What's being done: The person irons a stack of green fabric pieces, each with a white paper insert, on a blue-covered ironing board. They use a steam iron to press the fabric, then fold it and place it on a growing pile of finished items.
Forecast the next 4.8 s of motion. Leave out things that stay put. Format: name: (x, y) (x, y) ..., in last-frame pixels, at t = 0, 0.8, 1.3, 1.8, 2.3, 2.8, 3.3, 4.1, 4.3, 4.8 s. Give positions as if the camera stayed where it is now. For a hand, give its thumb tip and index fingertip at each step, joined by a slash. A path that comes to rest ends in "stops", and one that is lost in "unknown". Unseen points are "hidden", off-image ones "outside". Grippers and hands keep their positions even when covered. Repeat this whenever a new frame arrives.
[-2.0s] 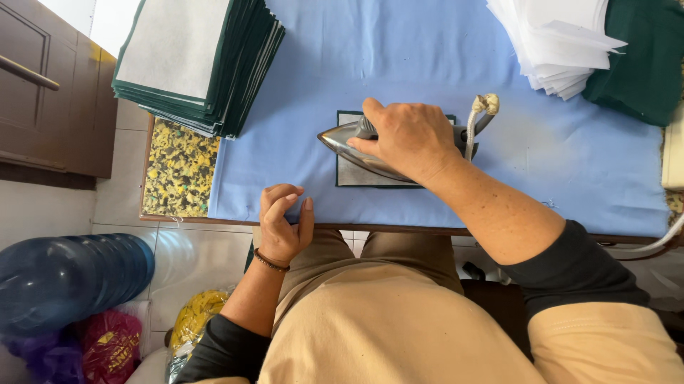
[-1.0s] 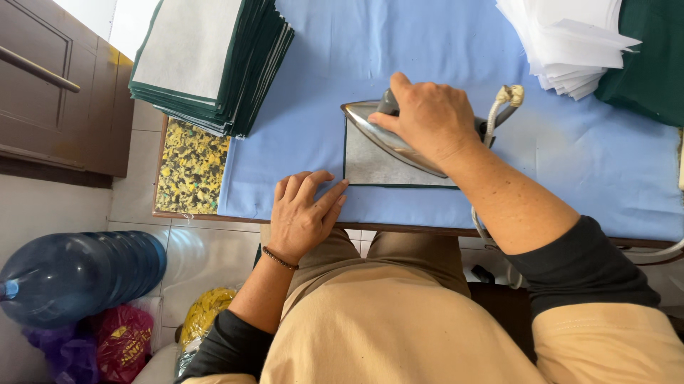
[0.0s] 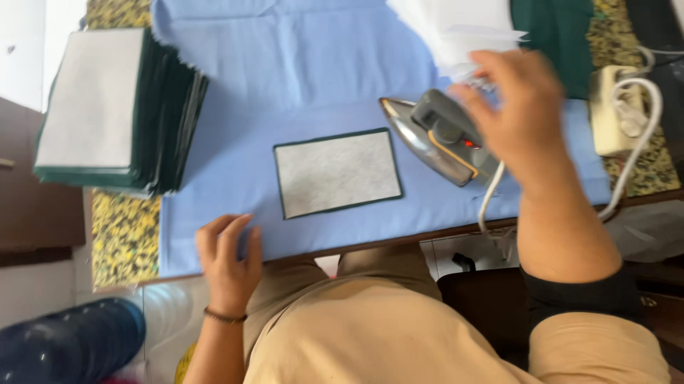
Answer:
green fabric piece: (556, 43) (560, 21) (559, 31) (596, 19) (393, 125) (318, 154) (327, 166) (332, 166) (335, 169) (335, 190)
left hand: (253, 228)/(249, 218) (239, 212)/(235, 209) (240, 213)/(237, 208) (242, 213)/(238, 206) (256, 212)/(259, 198) (252, 207)/(238, 184) (270, 182)/(245, 155) (283, 196)/(274, 175) (283, 199)/(274, 179) (288, 199)/(273, 177)
right hand: (463, 82)/(480, 60) (544, 72)/(542, 62) (567, 45)/(565, 47) outside (423, 47)/(421, 45) (355, 90)/(354, 94) (364, 158)/(367, 122) (385, 169)/(388, 151) (387, 172)/(388, 159) (405, 176)/(405, 170)

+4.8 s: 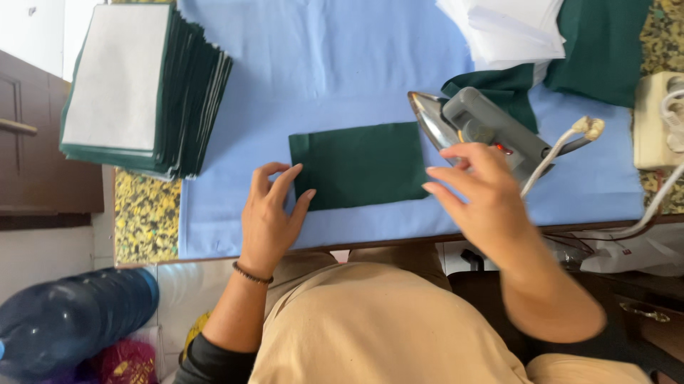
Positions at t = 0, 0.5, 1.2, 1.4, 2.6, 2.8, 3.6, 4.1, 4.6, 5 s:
gray and chrome iron: (481, 134) (481, 134) (481, 134) (481, 134) (481, 134) (481, 134) (481, 134) (481, 134) (433, 141) (392, 161)
white paper insert: hidden outside outside outside (369, 150) (355, 163) (350, 175) (339, 186) stops
left hand: (310, 190)/(297, 167) (297, 190)/(292, 174) (297, 188)/(296, 174) (297, 187)/(296, 174) (315, 161)/(287, 133) (309, 175)/(293, 157) (305, 182)/(304, 170) (309, 188)/(304, 171) (307, 188)/(303, 172) (304, 191)/(298, 175)
right hand: (433, 178)/(435, 172) (554, 36)/(552, 12) (523, 48)/(520, 49) (536, 57)/(538, 54) (414, 157)/(429, 137) (399, 165)/(404, 152) (401, 171)/(401, 162) (444, 130)/(462, 119) (397, 111)/(432, 106) (359, 141)/(383, 128)

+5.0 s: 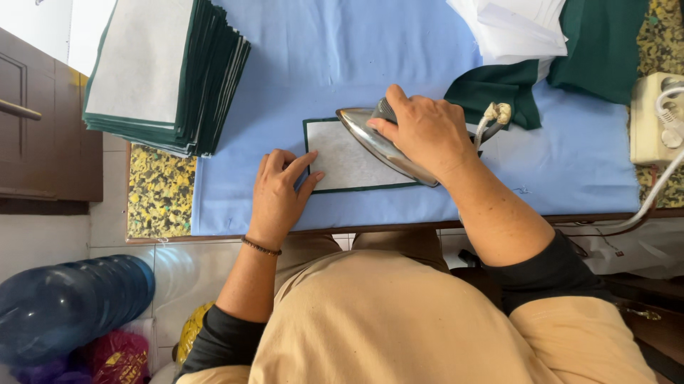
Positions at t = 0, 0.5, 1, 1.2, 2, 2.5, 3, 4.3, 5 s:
gray and chrome iron: (406, 144) (420, 130) (429, 129) (408, 137) (342, 158) (332, 171) (340, 175) (343, 135) (344, 135)
left hand: (319, 172)/(313, 156) (319, 172)/(312, 155) (318, 172)/(310, 154) (317, 172)/(309, 155) (200, 182)/(180, 165) (196, 184)/(176, 167) (194, 186)/(177, 167) (233, 174)/(216, 162) (240, 173)/(222, 159)
right hand: (375, 123)/(399, 112) (390, 110)/(415, 95) (395, 100)/(432, 96) (374, 115)/(400, 106) (302, 159)/(323, 141) (296, 180)/(317, 166) (309, 191)/(327, 170) (303, 126)/(329, 106) (304, 125)/(330, 106)

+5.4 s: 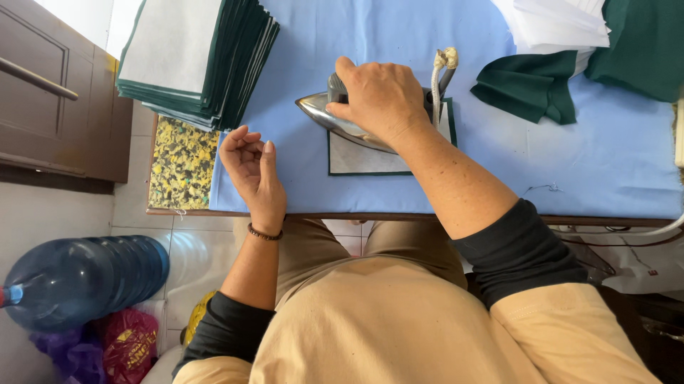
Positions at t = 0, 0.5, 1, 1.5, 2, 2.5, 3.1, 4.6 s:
gray and chrome iron: (367, 115) (367, 116) (367, 114) (369, 115) (367, 113) (402, 104) (396, 145) (420, 153)
left hand: (264, 146)/(245, 132) (263, 146)/(244, 132) (262, 144)/(243, 132) (264, 143)/(245, 131) (287, 145)/(284, 134) (336, 160)/(332, 167) (254, 148)/(238, 134) (336, 151)/(335, 147)
right hand: (330, 106)/(355, 87) (330, 107)/(357, 87) (334, 111)/(354, 92) (334, 111)/(354, 93) (332, 111)/(354, 92) (361, 88)/(393, 62) (362, 154)/(387, 134) (389, 166)/(411, 142)

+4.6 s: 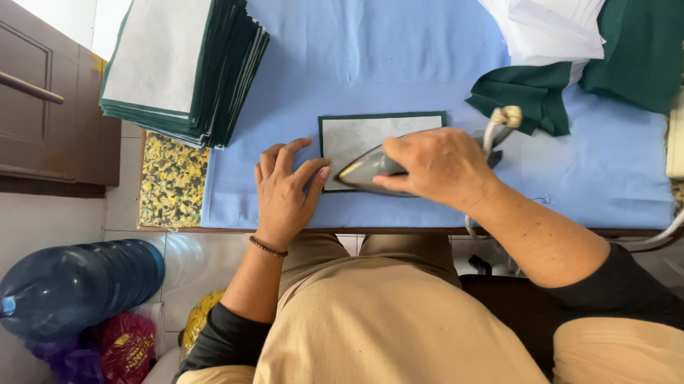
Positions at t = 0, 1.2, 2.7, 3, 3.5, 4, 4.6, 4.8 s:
gray and chrome iron: (411, 169) (526, 159) (526, 159) (526, 159) (526, 159) (526, 159) (524, 155) (537, 147)
green fabric piece: (524, 96) (527, 95) (448, 150) (460, 122) (436, 55) (389, 139) stops
left hand: (327, 168)/(325, 163) (323, 163)/(321, 146) (392, 150)/(393, 99) (408, 146)/(407, 140) (337, 59)/(340, 57) (339, 172)/(343, 176) (322, 167)/(325, 163) (321, 173)/(324, 166)
right hand: (380, 182)/(403, 158) (594, 81)/(591, 88) (499, 94)/(496, 78) (493, 84)/(495, 75) (517, 55)/(511, 47) (471, 157)/(458, 164) (512, 138)/(522, 114) (534, 122)/(549, 97)

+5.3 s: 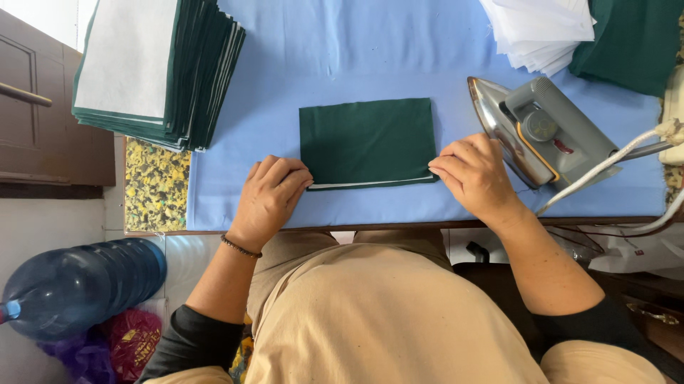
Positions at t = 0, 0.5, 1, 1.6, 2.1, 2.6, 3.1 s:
white paper insert: hidden hidden outside (459, 38) (370, 141) stops
left hand: (309, 176)/(307, 178) (316, 180)/(312, 180) (304, 178)/(309, 170) (317, 169)/(303, 135) (318, 155)/(297, 124) (319, 164)/(317, 151) (320, 166)/(318, 153)
right hand: (432, 164)/(435, 167) (451, 152)/(454, 152) outside (498, 75)/(484, 76) (419, 143)/(433, 113) (416, 149)/(416, 133) (424, 148)/(422, 131)

